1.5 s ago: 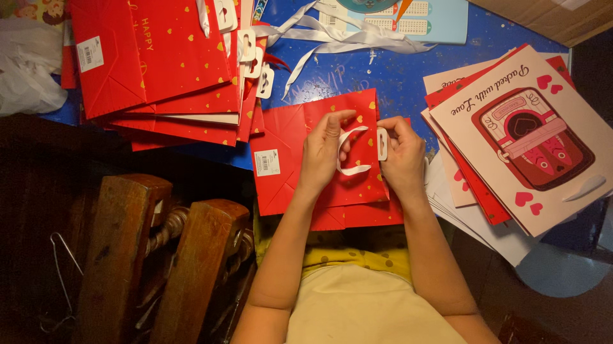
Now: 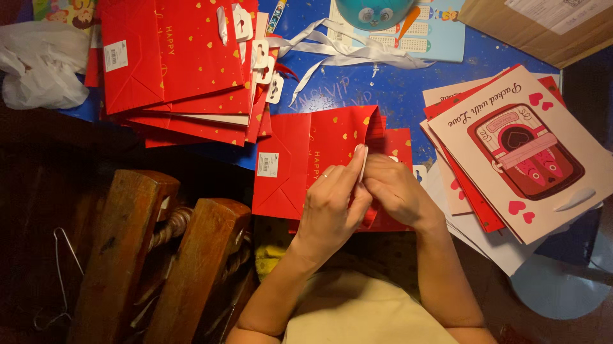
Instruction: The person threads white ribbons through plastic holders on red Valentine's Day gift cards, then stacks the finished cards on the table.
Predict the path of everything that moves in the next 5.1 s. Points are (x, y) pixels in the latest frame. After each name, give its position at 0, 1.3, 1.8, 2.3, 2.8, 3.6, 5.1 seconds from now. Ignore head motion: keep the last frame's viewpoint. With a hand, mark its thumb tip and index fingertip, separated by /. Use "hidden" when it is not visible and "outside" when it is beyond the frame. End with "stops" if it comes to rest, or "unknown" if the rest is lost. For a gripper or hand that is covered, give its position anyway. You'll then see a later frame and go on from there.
red Valentine's gift bag with gold hearts: (314, 164) (307, 172) (316, 185) (338, 143) (326, 161) (322, 160) (322, 169)
white ribbon: (364, 164) (348, 170) (348, 199) hidden hidden hidden hidden
white ribbon: hidden hidden hidden hidden hidden (304, 60) (386, 182)
left hand: (361, 187)/(361, 143) (337, 197)/(343, 155) (347, 227)/(359, 198) (326, 190)/(329, 178) (387, 164)/(366, 153) (376, 167)/(357, 155) (366, 181)/(364, 178)
right hand: (370, 186)/(365, 182) (360, 198)/(351, 182) (353, 202)/(358, 175) (408, 156)/(414, 135) (384, 181)/(388, 161) (292, 98)/(277, 90) (380, 182)/(380, 177)

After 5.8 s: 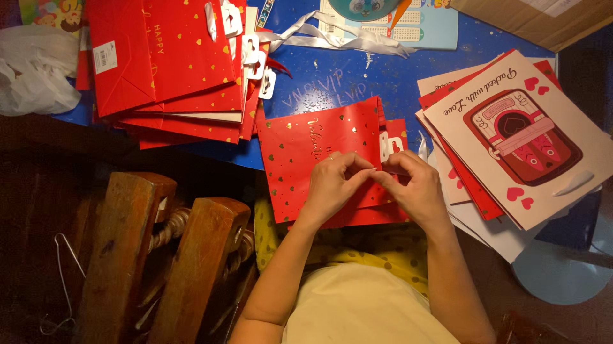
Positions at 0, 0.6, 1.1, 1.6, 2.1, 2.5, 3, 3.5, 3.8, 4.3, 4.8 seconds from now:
white ribbon: (407, 164) (343, 147) (345, 147) (343, 147) (346, 172) (345, 173) (347, 163) (341, 136) (352, 151) (377, 151) (381, 149)
left hand: (371, 172)/(366, 168) (297, 134)/(298, 133) (303, 127)/(306, 123) (315, 114)/(320, 101) (357, 127)/(362, 125) (363, 128)/(363, 124) (355, 137)/(348, 123) (326, 121)/(338, 104) (343, 134)/(357, 123) (373, 142)/(370, 125) (384, 159)/(372, 122)
right hand: (380, 172)/(388, 166) (385, 163)/(390, 154) (391, 159)/(383, 150) (380, 174)/(382, 173) (408, 125)/(395, 112) (381, 132)/(372, 120) (376, 136)/(375, 126) (383, 141)/(384, 127) (409, 121)/(404, 121) (449, 125)/(446, 120) (446, 159)/(423, 149)

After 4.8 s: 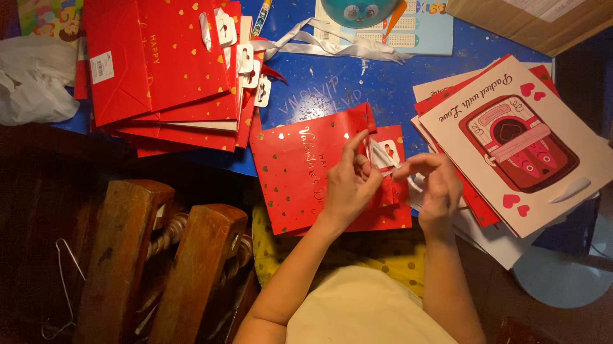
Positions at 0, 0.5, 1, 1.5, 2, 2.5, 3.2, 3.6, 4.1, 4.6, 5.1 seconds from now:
red Valentine's gift bag with gold hearts: (318, 168) (331, 160) (330, 160) (330, 164) (420, 134) (486, 161) (497, 143) stops
red Valentine's gift bag with gold hearts: (378, 212) (378, 212) (378, 212) (378, 212) (378, 212) (378, 212) (378, 212) (378, 212) (336, 182) (332, 184) (324, 176)
white ribbon: (375, 156) (380, 172) (374, 175) (380, 175) (477, 175) (540, 205) (538, 189) stops
bunch of white ribbons: (337, 47) (337, 47) (337, 47) (337, 47) (337, 47) (337, 47) (337, 47) (337, 47) (337, 47) (318, 78) (356, 129)
left hand: (377, 167)/(365, 130) (380, 198)/(380, 155) (371, 197)/(370, 153) (394, 202)/(384, 149) (462, 236)/(506, 211) (526, 258)/(573, 233) (490, 239)/(510, 213) (416, 195)/(421, 157) (338, 151)/(326, 120) (347, 155)/(329, 131) (338, 131)/(336, 123)
right hand: (438, 168)/(415, 158) (385, 186)/(376, 174) (429, 173)/(427, 150) (397, 194)/(387, 181) (491, 215)/(477, 209) (567, 250)/outside (511, 240)/(531, 219) (403, 193)/(419, 161) (320, 115)/(327, 84) (318, 91)/(320, 80) (394, 140)/(396, 135)

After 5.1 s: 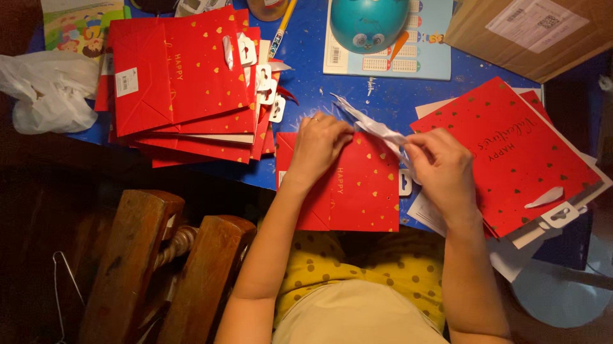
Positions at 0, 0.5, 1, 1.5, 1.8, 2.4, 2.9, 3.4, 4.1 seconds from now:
white ribbon: (391, 140) (376, 155) (369, 180) (401, 230) (429, 219) (425, 233) (402, 232) (400, 232) (360, 194)
white ribbon: (383, 132) (409, 115) stops
bunch of white ribbons: (378, 129) (392, 126) stops
left hand: (352, 138)/(350, 130) (385, 172)/(393, 166) (347, 142)/(355, 140) (400, 194)/(400, 190) (403, 197)/(388, 189) (388, 202)/(376, 194) (368, 201)/(370, 197) (369, 205)/(372, 194) (332, 186)/(332, 183)
right hand: (410, 146)/(411, 140) (392, 181)/(394, 178) (397, 221)/(398, 221) (402, 183)/(400, 176) (520, 215)/(504, 212) (429, 158)/(429, 160) (382, 200)/(384, 194) (387, 206)/(392, 202) (393, 201)/(398, 194)

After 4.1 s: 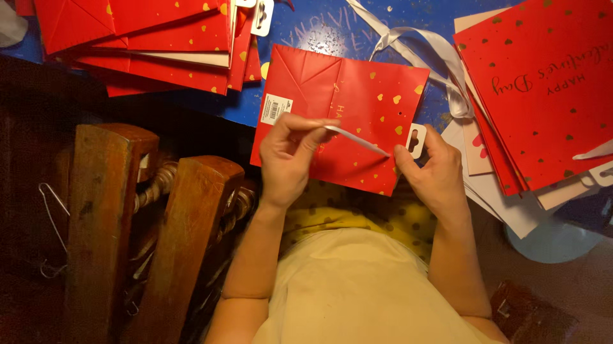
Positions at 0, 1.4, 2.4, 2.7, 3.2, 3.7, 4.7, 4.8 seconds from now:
red Valentine's gift bag with gold hearts: (340, 119) (335, 117) (341, 122) (341, 123) (343, 122) (347, 118) (342, 138) (344, 137)
white ribbon: (356, 140) (375, 152) (370, 135) (363, 118) (395, 132) (403, 138) (372, 156) (372, 176)
left hand: (322, 130)/(322, 125) (390, 118)/(387, 113) (371, 135)/(375, 100) (348, 114)/(357, 86) (389, 129)/(390, 100) (405, 161)/(399, 105) (350, 189)/(380, 162) (356, 200)/(378, 182)
right hand: (397, 147)/(403, 139) (401, 146)/(409, 117) (409, 116)/(408, 108) (408, 119)/(412, 109) (492, 113)/(488, 109) (506, 128)/(501, 128) (430, 181)/(446, 147) (412, 173)/(432, 139)

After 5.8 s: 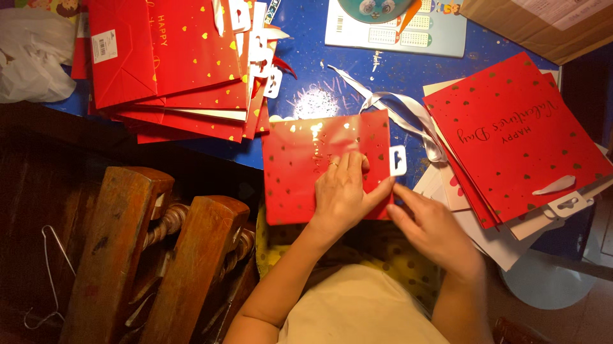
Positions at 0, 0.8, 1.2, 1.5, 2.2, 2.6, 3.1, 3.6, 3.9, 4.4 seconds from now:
white ribbon: (412, 105) (413, 107) (401, 168) (417, 173) (431, 177) (397, 183) (333, 165) (341, 185) (359, 183) (361, 179)
left hand: (391, 181)/(364, 169) (383, 195)/(361, 173) (358, 190)/(357, 173) (361, 196)/(355, 177) (368, 192)/(365, 185) (356, 184)/(358, 179) (284, 148)/(287, 145) (339, 139)/(349, 133) (363, 147)/(371, 134) (364, 143)/(367, 136)
right hand: (393, 206)/(392, 182) (369, 101)/(368, 99) (386, 179)/(390, 169) (372, 192)/(375, 187) (378, 188)/(385, 178) (381, 183)/(401, 151) (382, 183)/(377, 171) (390, 186)/(390, 165) (405, 161)/(407, 139) (385, 151)/(380, 134)

